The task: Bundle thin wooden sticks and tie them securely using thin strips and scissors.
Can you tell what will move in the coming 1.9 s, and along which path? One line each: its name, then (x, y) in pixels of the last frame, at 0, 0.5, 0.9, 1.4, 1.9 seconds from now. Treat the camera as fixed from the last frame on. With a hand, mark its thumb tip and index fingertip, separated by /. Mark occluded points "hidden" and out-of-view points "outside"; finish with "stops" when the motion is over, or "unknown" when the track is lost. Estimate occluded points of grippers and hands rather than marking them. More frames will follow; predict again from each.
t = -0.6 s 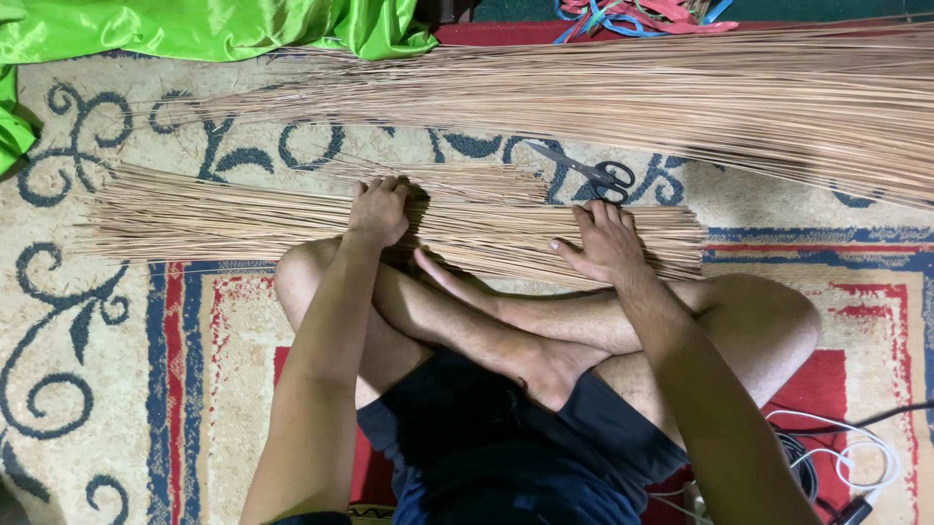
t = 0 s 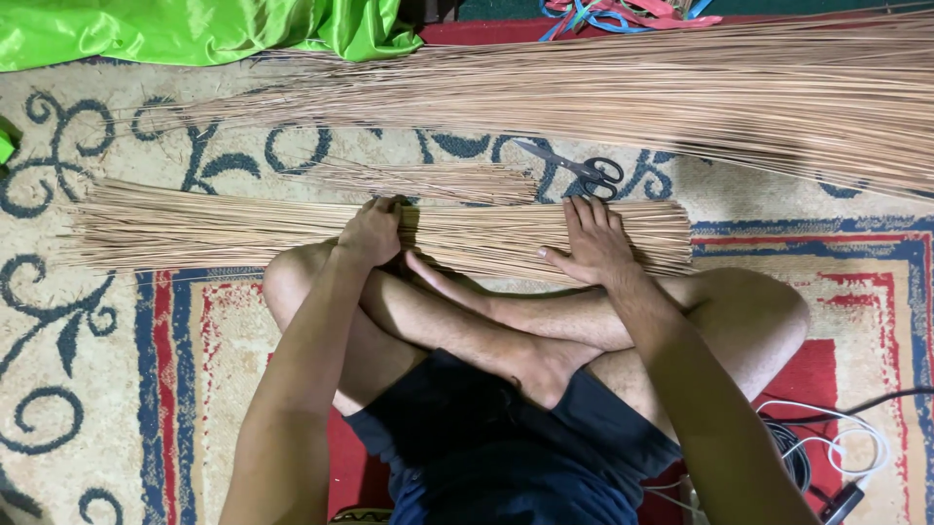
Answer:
left hand: (392, 230)/(400, 211) (409, 230)/(403, 209) (457, 217)/(455, 207) (464, 206)/(456, 198) (460, 206)/(449, 199)

